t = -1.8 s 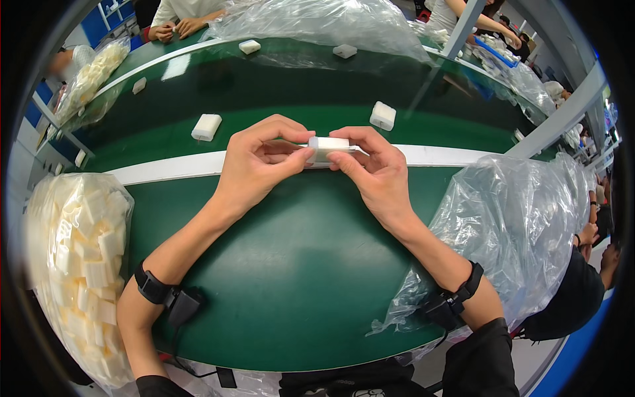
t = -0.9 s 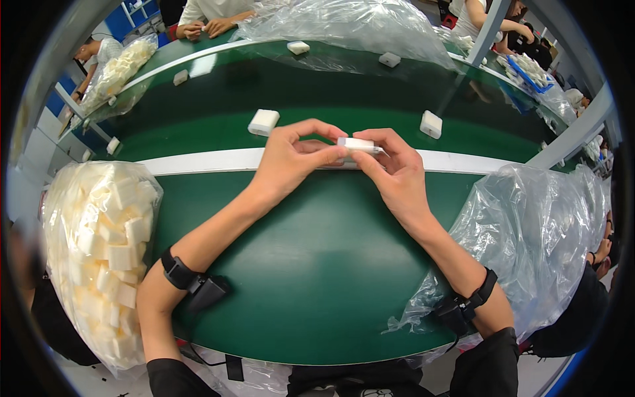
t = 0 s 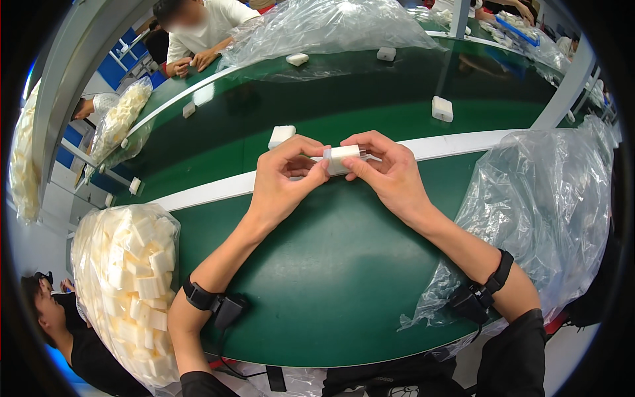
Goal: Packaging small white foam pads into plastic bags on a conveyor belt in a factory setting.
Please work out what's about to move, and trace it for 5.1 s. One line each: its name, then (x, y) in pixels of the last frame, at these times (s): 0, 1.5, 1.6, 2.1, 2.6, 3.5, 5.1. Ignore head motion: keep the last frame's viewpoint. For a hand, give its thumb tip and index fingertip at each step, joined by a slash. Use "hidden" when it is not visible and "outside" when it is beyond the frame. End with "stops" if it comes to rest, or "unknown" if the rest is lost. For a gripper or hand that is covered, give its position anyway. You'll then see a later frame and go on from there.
white charger block: (342, 159) (326, 161) (326, 156) (337, 155) (343, 162) (327, 114) (327, 114)
white charger block: (134, 186) (134, 186) (134, 186) (134, 186) (134, 186) (134, 186) (338, 146)
clear plastic sleeve: (344, 159) (326, 161) (326, 156) (337, 155) (343, 162) (327, 114) (327, 114)
left hand: (323, 162)/(325, 155) (328, 175)/(323, 145) (332, 178)/(326, 135) (333, 177)/(333, 130) (338, 186)/(332, 153) (311, 153)/(291, 113) (330, 158)/(327, 129)
right hand: (347, 159)/(345, 149) (333, 183)/(332, 146) (334, 181)/(333, 142) (344, 184)/(340, 135) (349, 184)/(343, 141) (373, 158)/(380, 124) (414, 298)/(372, 268)

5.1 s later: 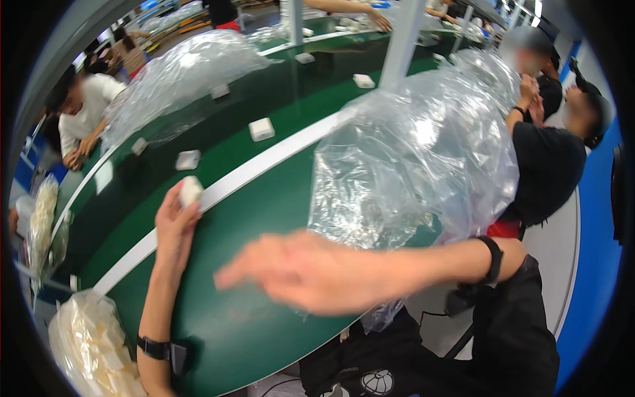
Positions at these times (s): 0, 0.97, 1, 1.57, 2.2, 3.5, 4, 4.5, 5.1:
white charger block: (190, 193) (182, 204) (182, 204) (185, 210) (189, 199) (190, 211) (181, 212) (187, 208) (188, 215)
clear plastic sleeve: hidden (217, 192) (216, 192) (216, 195) (217, 190) (219, 202) (216, 201) (214, 201) (218, 209)
left hand: (196, 203)/(189, 180) (202, 201)/(199, 189) (202, 200)/(197, 189) (201, 199)/(204, 199) (193, 205)/(195, 201) (207, 218)/(202, 207) (209, 216)/(205, 204) (199, 208)/(197, 195) (207, 218)/(203, 216)
right hand: (272, 286)/(228, 274) (218, 192)/(206, 181) (217, 193)/(206, 181) (217, 196)/(208, 181) (220, 188)/(211, 174) (219, 206)/(213, 194) (215, 207)/(208, 196) (218, 203)/(212, 191) (220, 210)/(217, 202)

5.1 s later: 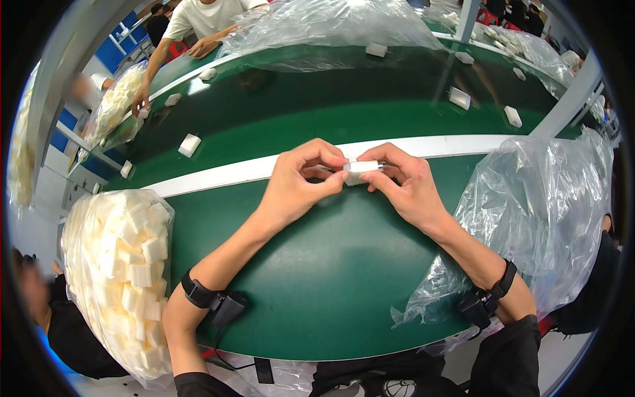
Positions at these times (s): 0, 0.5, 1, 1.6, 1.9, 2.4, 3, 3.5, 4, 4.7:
white charger block: (361, 172) (385, 174) (377, 174) (378, 161) (359, 169) (356, 177) (356, 173) (375, 172) (427, 101) (427, 101)
white charger block: (189, 145) (189, 145) (189, 145) (189, 145) (189, 145) (189, 145) (189, 145) (189, 145) (189, 145) (322, 130)
clear plastic sleeve: (362, 172) (385, 174) (377, 174) (378, 161) (359, 169) (356, 177) (356, 173) (375, 172) (427, 101) (427, 101)
left hand: (344, 175)/(340, 170) (363, 202)/(363, 166) (361, 195)/(357, 159) (357, 184)/(360, 133) (355, 190)/(351, 147) (358, 202)/(356, 154) (358, 197)/(356, 145) (363, 199)/(357, 156) (328, 157)/(317, 114) (320, 141)/(321, 110)
right hand: (365, 174)/(363, 164) (370, 184)/(374, 148) (367, 195)/(364, 152) (368, 190)/(375, 140) (362, 193)/(368, 141) (363, 194)/(360, 152) (364, 192)/(361, 149) (369, 194)/(367, 151) (399, 151)/(413, 119) (513, 303)/(527, 286)

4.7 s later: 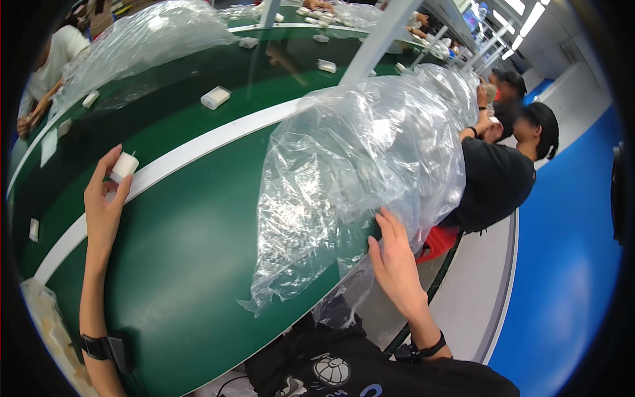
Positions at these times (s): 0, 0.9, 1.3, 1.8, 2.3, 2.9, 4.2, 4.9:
white charger block: (124, 167) (118, 177) (122, 182) (112, 171) (112, 174) (123, 180) (119, 189) (121, 182)
left hand: (124, 178)/(119, 148) (120, 187)/(115, 163) (122, 192)/(118, 167) (115, 180)/(109, 153) (130, 183)/(123, 149) (130, 181)/(133, 167) (129, 180)/(133, 177) (136, 189)/(134, 175)
right hand: (376, 239)/(382, 217) (419, 214)/(418, 211) (427, 208)/(425, 208) (187, 243)/(178, 214) (154, 174)/(159, 167) (157, 160)/(149, 157) (148, 179)/(141, 169) (148, 180)/(144, 166)

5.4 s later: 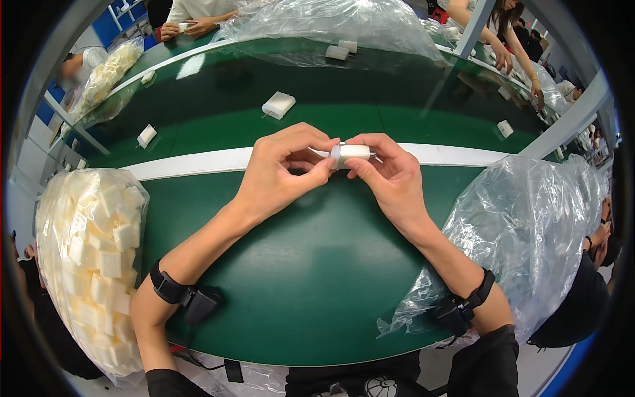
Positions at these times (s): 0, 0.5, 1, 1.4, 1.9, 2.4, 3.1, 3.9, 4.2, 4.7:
left hand: (332, 161)/(335, 149) (332, 159)/(334, 150) (328, 149)/(331, 125) (324, 152)/(328, 139) (326, 161)/(327, 155) (332, 187)/(335, 146) (335, 178)/(338, 130) (334, 190)/(335, 135) (334, 191)/(337, 144) (337, 180)/(336, 148)
right hand: (351, 160)/(349, 147) (348, 161)/(347, 149) (350, 153)/(348, 135) (350, 157)/(350, 141) (352, 163)/(350, 150) (344, 167)/(354, 132) (343, 177)/(351, 131) (343, 179)/(352, 133) (342, 186)/(345, 140) (350, 171)/(360, 128)

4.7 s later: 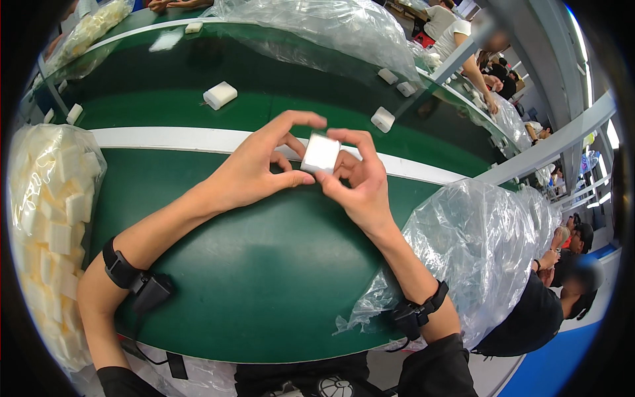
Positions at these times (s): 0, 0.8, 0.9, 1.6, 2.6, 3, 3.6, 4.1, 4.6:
white charger block: (320, 155) (371, 118) stops
white charger block: (220, 95) (220, 95) (220, 95) (220, 95) (220, 95) (293, 88) (292, 117) (311, 126) (316, 127)
clear plastic sleeve: (320, 155) (371, 118) stops
right hand: (323, 169)/(339, 130) (338, 163)/(349, 142) (338, 163)/(348, 143) (338, 157)/(342, 138) (398, 337)/(409, 319) (453, 322)/(463, 312) (464, 294)/(465, 303) (479, 307)/(477, 311) (476, 313)/(475, 319)

